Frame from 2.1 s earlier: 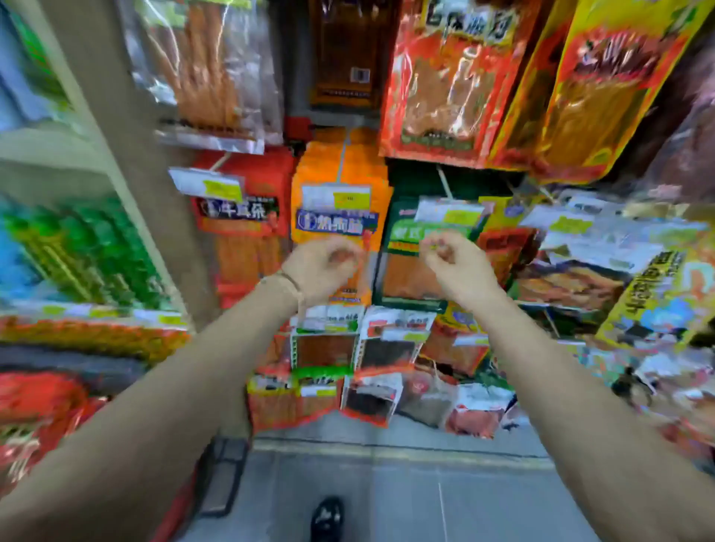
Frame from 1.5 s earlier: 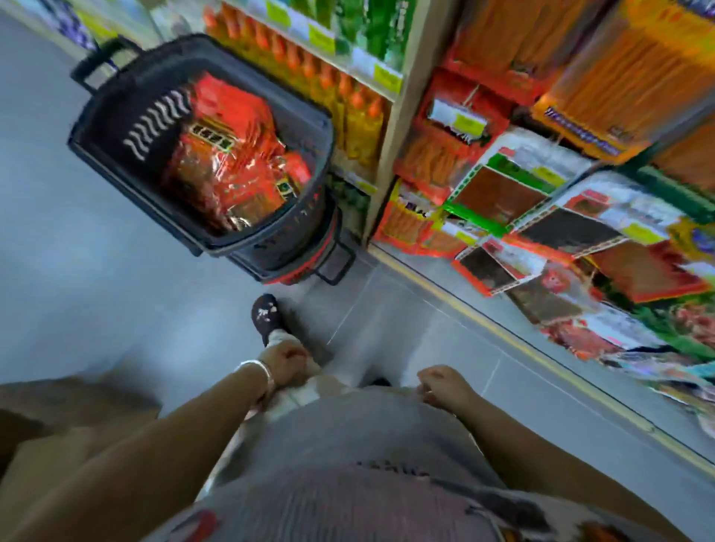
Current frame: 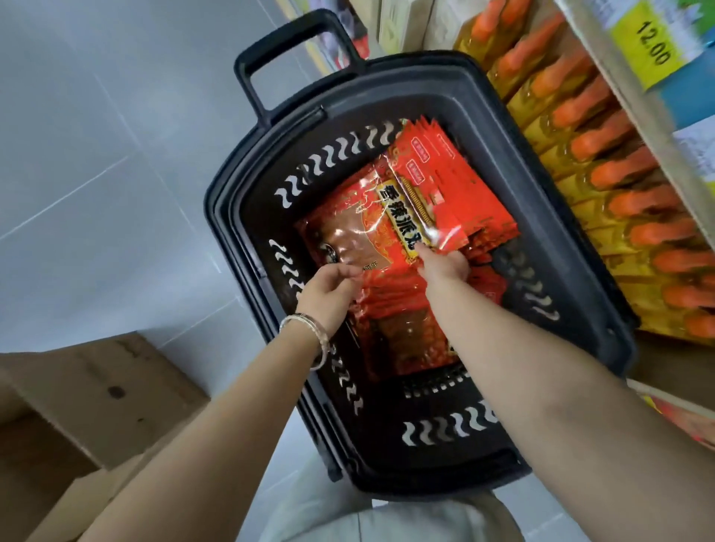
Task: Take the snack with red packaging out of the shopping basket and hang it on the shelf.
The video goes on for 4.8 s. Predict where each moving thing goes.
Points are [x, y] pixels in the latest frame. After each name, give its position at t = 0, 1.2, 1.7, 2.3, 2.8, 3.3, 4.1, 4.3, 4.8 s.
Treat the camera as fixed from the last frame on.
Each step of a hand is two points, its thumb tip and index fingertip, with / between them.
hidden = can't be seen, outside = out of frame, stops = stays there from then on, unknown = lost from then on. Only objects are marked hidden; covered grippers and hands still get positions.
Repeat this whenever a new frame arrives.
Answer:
red snack packet: [382, 221] [353, 233] [378, 271] outside hidden hidden hidden hidden hidden
red snack packet: hidden [418, 205] [459, 259] outside hidden hidden hidden hidden hidden
left hand: [356, 276]/[361, 272] [314, 212]/[302, 219] [336, 247]/[327, 254] outside/[669, 521] unknown
right hand: [414, 243]/[424, 254] [444, 217]/[460, 241] [470, 291]/[464, 295] outside unknown

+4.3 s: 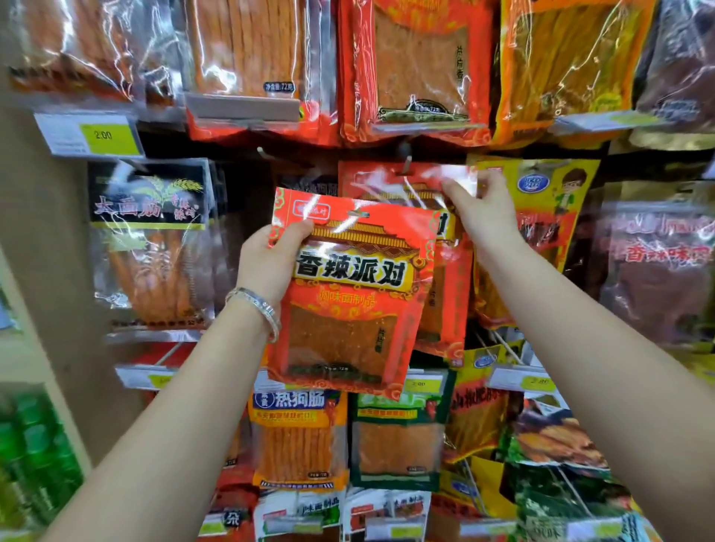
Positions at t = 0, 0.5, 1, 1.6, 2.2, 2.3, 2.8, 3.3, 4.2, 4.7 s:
red snack packet: [350, 293] [380, 280] [418, 241] [385, 240] [387, 230] [388, 230] [364, 280] stops
red snack packet: [441, 263] [401, 169] [423, 204] [448, 243] hidden hidden hidden hidden hidden hidden
left hand: [315, 220]/[315, 232] [339, 208]/[338, 207] [380, 188]/[376, 123] [369, 266]/[377, 221] [368, 303]/[377, 262] [373, 303]/[380, 269] [292, 521]/[308, 505] outside outside outside
right hand: [442, 180]/[458, 186] [436, 188]/[428, 199] [462, 145]/[458, 160] [439, 230]/[470, 186] [414, 278]/[413, 238] [416, 272]/[417, 239] [396, 530]/[391, 513] outside outside outside

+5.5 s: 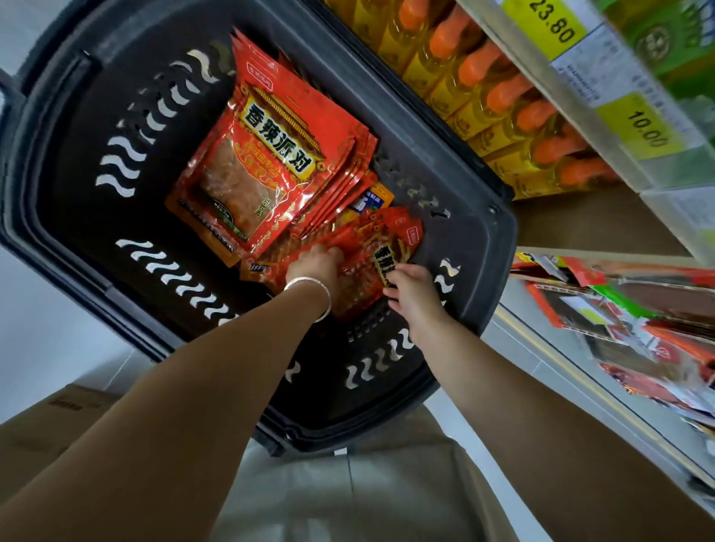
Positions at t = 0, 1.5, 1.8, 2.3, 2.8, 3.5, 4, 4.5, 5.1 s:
red snack packet: [363, 272] [253, 213] [348, 248] hidden hidden hidden hidden hidden hidden
red snack packet: hidden [399, 283] [645, 380] outside hidden hidden hidden hidden hidden
left hand: [343, 276]/[337, 255] [226, 246]/[218, 217] [280, 262]/[292, 242] unknown
right hand: [390, 275]/[392, 265] [404, 263]/[422, 257] [648, 387]/[634, 373] unknown

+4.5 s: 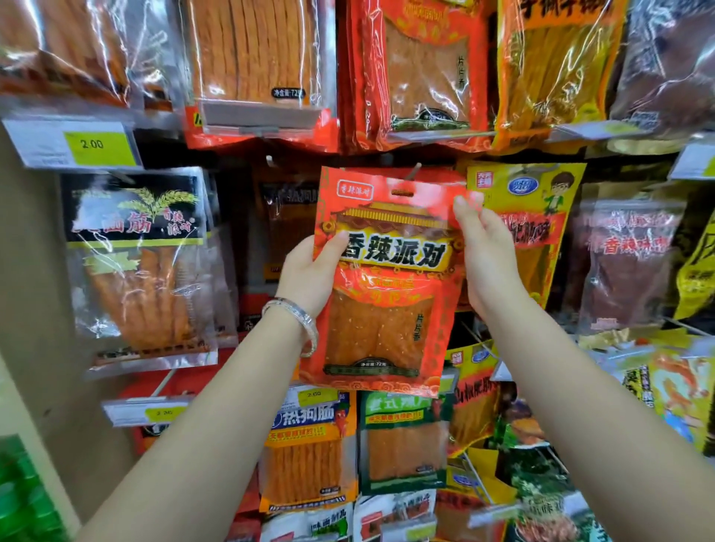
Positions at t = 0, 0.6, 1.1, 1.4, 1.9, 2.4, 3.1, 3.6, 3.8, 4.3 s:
red snack packet: [385, 282] [429, 249] [418, 258] [398, 252] [387, 240] [392, 255] stops
left hand: [349, 229]/[359, 235] [399, 186]/[389, 120] [399, 210]/[382, 137] [369, 297]/[373, 240] [368, 294]/[365, 238] [351, 376]/[356, 362] unknown
right hand: [453, 197]/[435, 217] [471, 153]/[467, 182] [462, 177]/[471, 185] [429, 265]/[440, 223] [414, 280]/[406, 235] [415, 372]/[411, 357] outside outside outside outside

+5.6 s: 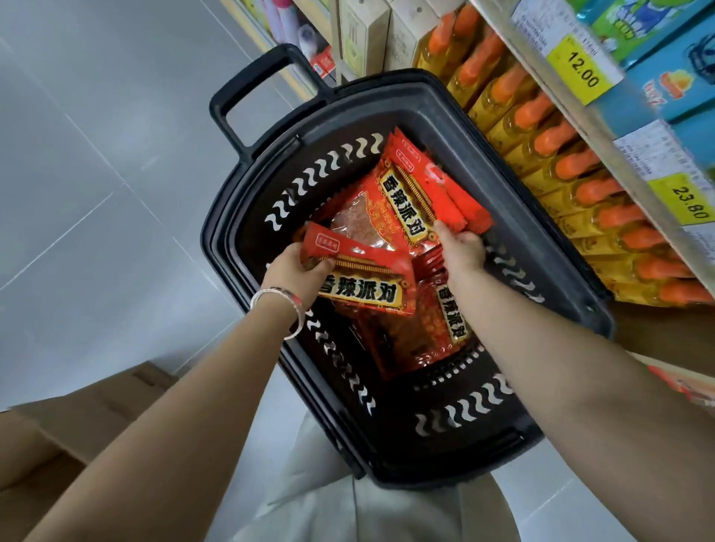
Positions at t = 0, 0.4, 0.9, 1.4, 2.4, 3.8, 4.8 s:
red snack packet: [360, 285] [362, 288] [460, 389] hidden hidden hidden hidden
red snack packet: [391, 212] [428, 244] [560, 405] outside hidden hidden hidden
left hand: [332, 256]/[321, 252] [335, 264]/[323, 257] [434, 332]/[427, 340] unknown
right hand: [434, 221]/[436, 236] [444, 284]/[448, 280] [594, 433]/[582, 450] outside unknown

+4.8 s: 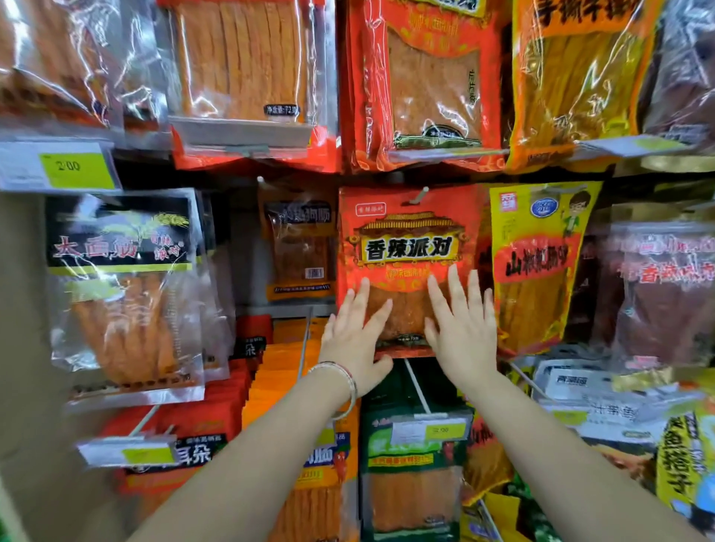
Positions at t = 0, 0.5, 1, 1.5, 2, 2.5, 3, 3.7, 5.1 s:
red snack packet: [408, 268] [390, 259] [394, 307] hidden hidden hidden hidden hidden hidden
left hand: [387, 352]/[390, 296] [378, 334]/[381, 290] [352, 536]/[359, 511] unknown
right hand: [433, 321]/[436, 278] [414, 300]/[418, 261] [430, 507]/[424, 487] unknown

